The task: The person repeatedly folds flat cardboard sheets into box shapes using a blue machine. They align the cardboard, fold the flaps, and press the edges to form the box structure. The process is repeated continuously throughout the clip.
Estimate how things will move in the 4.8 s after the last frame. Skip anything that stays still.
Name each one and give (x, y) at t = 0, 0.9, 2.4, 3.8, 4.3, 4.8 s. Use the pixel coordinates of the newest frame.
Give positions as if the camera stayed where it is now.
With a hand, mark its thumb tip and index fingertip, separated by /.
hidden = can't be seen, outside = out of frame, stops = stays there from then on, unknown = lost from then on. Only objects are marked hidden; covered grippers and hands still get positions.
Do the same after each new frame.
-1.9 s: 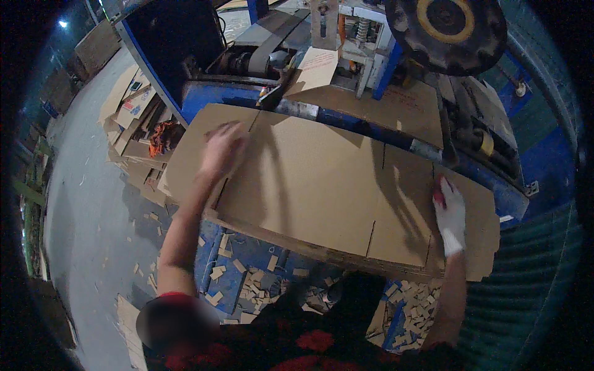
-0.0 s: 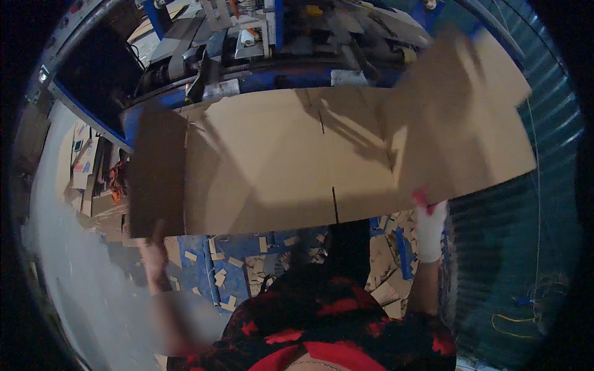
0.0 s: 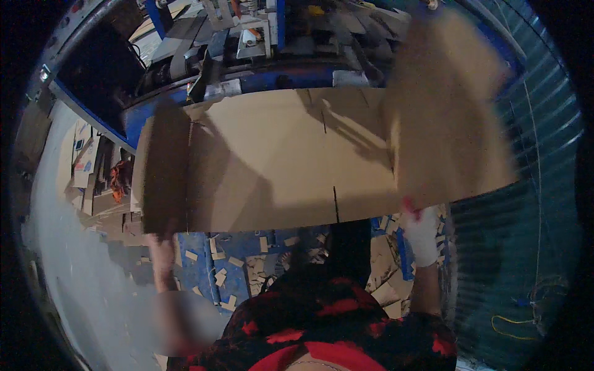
brown cardboard box blank: (306, 158) (290, 48) hidden hidden hidden hidden
brown cardboard box blank: hidden (275, 150) (290, 143) hidden hidden hidden
brown cardboard box blank: hidden hidden (165, 165) (310, 165) (288, 150) (285, 100)
left hand: (165, 221)/(159, 206) (235, 84)/(230, 69) (209, 190)/(204, 160) (153, 207)/(132, 206) (190, 200)/(181, 186) (213, 140)/(207, 114)
right hand: (405, 204)/(413, 183) (349, 69)/(345, 58) (364, 185)/(340, 168) (428, 194)/(449, 189) (384, 210)/(375, 190) (350, 141)/(335, 128)

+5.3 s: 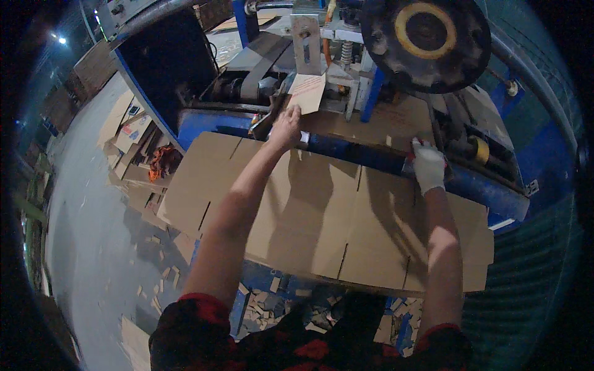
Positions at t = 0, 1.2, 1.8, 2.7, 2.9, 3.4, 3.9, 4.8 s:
brown cardboard box blank: (320, 213) (329, 214) (343, 226) (352, 189) (359, 155) hidden hidden hidden
brown cardboard box blank: hidden hidden hidden (339, 233) (339, 233) (339, 233) (359, 223) (320, 213)
left hand: (291, 128)/(295, 107) (184, 210)/(168, 199) (162, 182)/(157, 173) (266, 203)/(272, 176) (276, 164)/(287, 141) (260, 147)/(263, 134) (186, 194)/(172, 181) (185, 191)/(169, 183)
right hand: (417, 158)/(416, 142) (427, 266)/(445, 247) (456, 299)/(471, 294) (405, 249)/(392, 226) (409, 207)/(397, 183) (432, 190)/(437, 178) (490, 239)/(493, 239) (495, 270)/(493, 267)

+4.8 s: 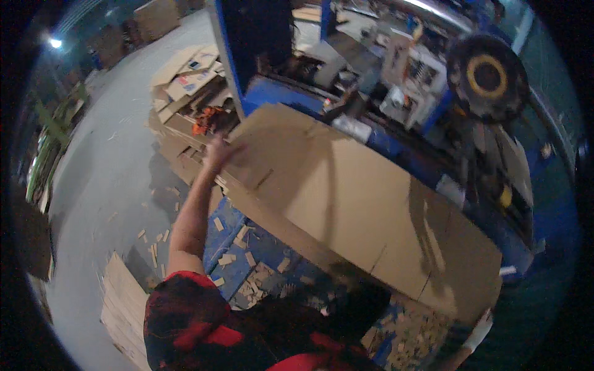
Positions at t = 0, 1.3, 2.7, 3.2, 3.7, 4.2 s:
brown cardboard box blank: (357, 204) (371, 206) (423, 147) hidden hidden hidden
left hand: (240, 147)/(224, 136) (296, 190)/(312, 165) (366, 122)/(370, 109) (292, 55)/(294, 46) outside outside
right hand: (489, 306)/(487, 305) (410, 284)/(409, 261) (447, 194)/(446, 182) (365, 190)/(365, 173) (309, 194)/(318, 169) (308, 192)/(318, 169)

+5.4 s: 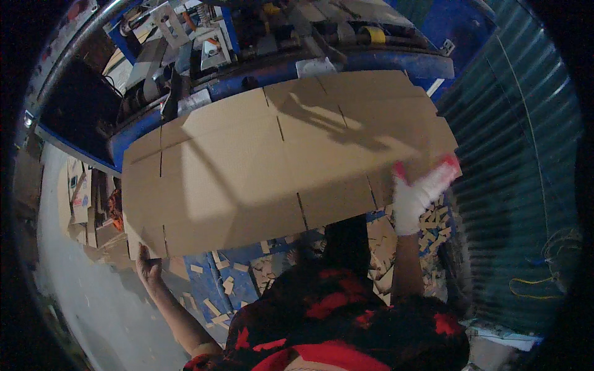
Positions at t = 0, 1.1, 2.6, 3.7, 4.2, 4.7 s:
brown cardboard box blank: (283, 167) (250, 89) hidden hidden hidden hidden
brown cardboard box blank: hidden (269, 148) (284, 148) (259, 115) (260, 55) hidden
left hand: (136, 243)/(141, 238) (190, 130)/(189, 105) (141, 225)/(128, 232) (197, 166)/(187, 142) (181, 95)/(180, 82) (175, 151)/(174, 136)
right hand: (395, 165)/(441, 158) (317, 96)/(302, 88) (424, 153)/(453, 149) (338, 130)/(314, 120) (304, 70)/(299, 61) (397, 74)/(409, 62)

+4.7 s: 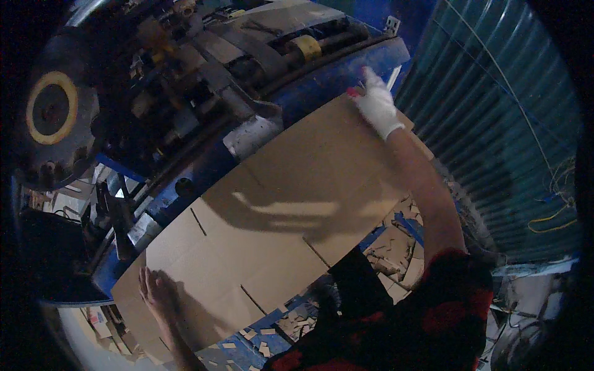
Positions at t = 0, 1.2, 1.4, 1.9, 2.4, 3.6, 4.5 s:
brown cardboard box blank: (260, 223) (244, 248) (237, 250) (208, 276) (197, 282) (219, 274) (194, 178)
left hand: (155, 279)/(146, 266) (174, 281)/(158, 270) (176, 275)/(158, 266) (170, 302)/(152, 299) (161, 341)/(154, 347) (204, 333)/(177, 321) (154, 252)/(139, 235)
right hand: (348, 94)/(358, 72) (424, 149)/(422, 148) (423, 143)/(425, 143) (444, 133)/(447, 128) (423, 130)/(425, 136) (347, 263)/(313, 258) (253, 184)/(233, 181)

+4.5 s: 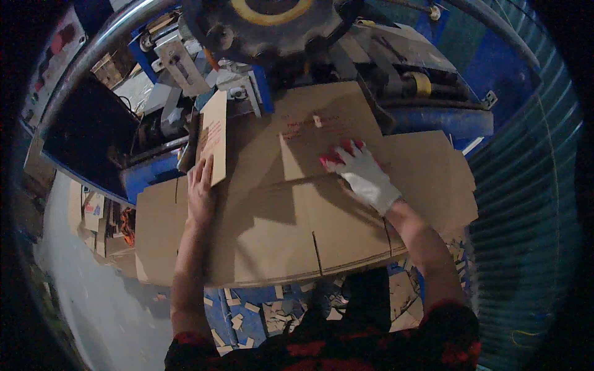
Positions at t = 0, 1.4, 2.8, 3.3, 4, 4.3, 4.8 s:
brown cardboard box blank: (302, 223) (323, 236) (315, 79) hidden hidden hidden hidden
brown cardboard box blank: hidden hidden (302, 211) (319, 220) (296, 227) (292, 207) (286, 115)
left hand: (211, 180)/(208, 157) (157, 262)/(141, 260) (222, 136)/(219, 117) (158, 263)/(151, 261) (181, 274)/(170, 259) (211, 256)/(204, 236) (209, 150)/(207, 129)
right hand: (345, 169)/(328, 158) (462, 267)/(475, 257) (348, 111)/(343, 98) (408, 260)/(420, 239) (385, 287)/(392, 265) (376, 249)/(355, 235) (348, 134)/(337, 121)

